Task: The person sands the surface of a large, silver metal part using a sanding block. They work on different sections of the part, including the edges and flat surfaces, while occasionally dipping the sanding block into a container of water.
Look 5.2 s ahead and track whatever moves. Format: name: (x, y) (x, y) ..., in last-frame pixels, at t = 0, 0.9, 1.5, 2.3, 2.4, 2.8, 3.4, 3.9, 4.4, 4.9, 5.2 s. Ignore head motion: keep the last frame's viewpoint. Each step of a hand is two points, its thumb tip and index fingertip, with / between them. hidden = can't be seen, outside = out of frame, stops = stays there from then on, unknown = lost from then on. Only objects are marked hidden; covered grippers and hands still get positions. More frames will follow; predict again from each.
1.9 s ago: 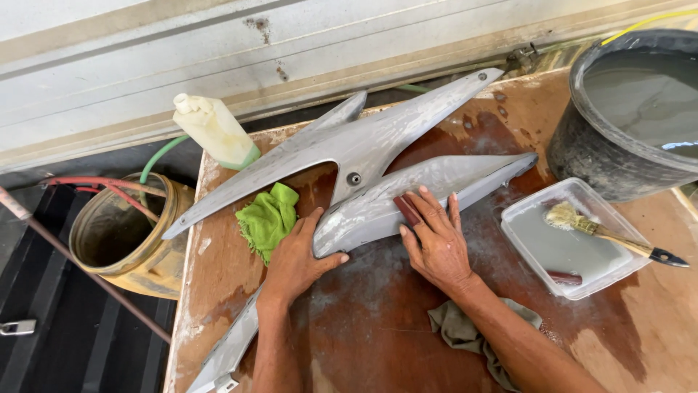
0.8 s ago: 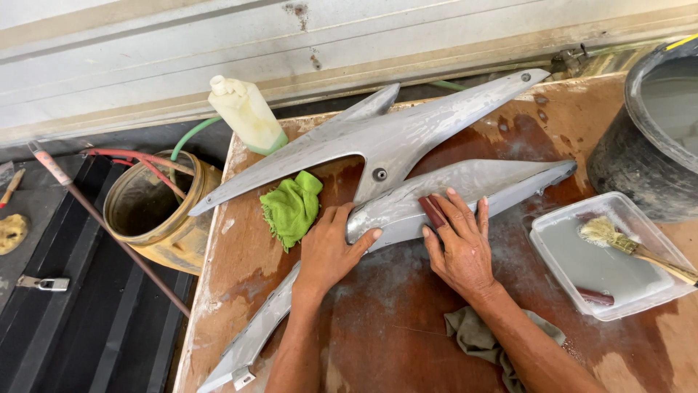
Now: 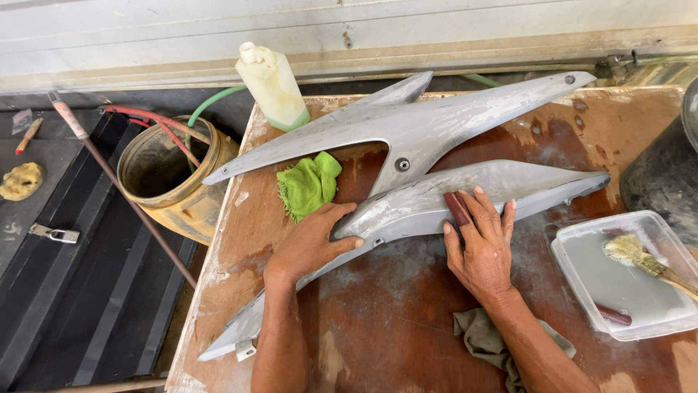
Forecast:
long curved silver fairing panel: (409, 209) (391, 223) (387, 222) (371, 224) (368, 221) (364, 226) (368, 224) (365, 225) (361, 226) (354, 232) (357, 227)
dark red sanding block: (458, 210) (456, 212) (408, 224) (393, 224) (379, 237) (388, 231) (401, 216) (389, 227) (380, 230) (367, 228) (373, 214)
left hand: (358, 244)/(355, 206) (348, 279)/(347, 232) (369, 265)/(355, 219) (351, 241)/(351, 212) (349, 239)/(352, 214) (348, 246)/(361, 215) (341, 248)/(362, 217) (339, 247)/(358, 215) (340, 247)/(353, 219) (340, 247)/(352, 221) (339, 247)/(350, 227)
right hand: (445, 222)/(450, 198) (443, 224)/(446, 202) (404, 236)/(401, 219) (390, 237)/(387, 220) (381, 248)/(370, 227) (386, 243)/(381, 227) (400, 227)/(395, 207) (387, 237)/(381, 222) (378, 241)/(377, 233) (368, 239)/(367, 230) (372, 225)/(378, 226)

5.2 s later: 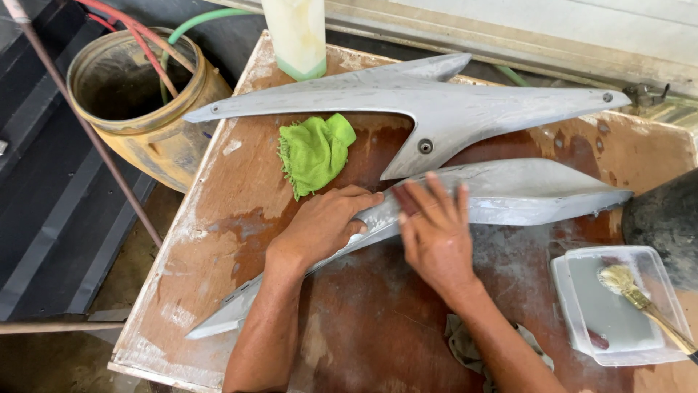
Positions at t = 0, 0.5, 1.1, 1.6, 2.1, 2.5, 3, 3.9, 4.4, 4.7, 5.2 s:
long curved silver fairing panel: (387, 211) (394, 209) (410, 205) (402, 206) (394, 209) (403, 209) (406, 206) (400, 207) (396, 210) (412, 204) (411, 204)
dark red sanding block: (405, 200) (424, 209) (451, 204) (434, 209) (415, 220) (441, 208) (433, 211) (420, 208) (414, 205) (458, 187) (452, 186)
left hand: (364, 229)/(378, 208) (362, 226)/(381, 202) (366, 226)/(386, 201) (365, 226)/(385, 198) (365, 233)/(387, 195) (366, 237)/(387, 196) (368, 239)/(386, 200) (368, 238)/(387, 201) (368, 239)/(384, 208) stops
right hand: (403, 211)/(405, 212) (418, 220)/(417, 210) (446, 216)/(446, 203) (428, 220)/(428, 206) (413, 231)/(410, 214) (434, 220)/(434, 203) (429, 221)/(427, 215) (416, 218)/(415, 209) (410, 216)/(409, 201) (452, 198)/(453, 189) (444, 196)/(444, 194)

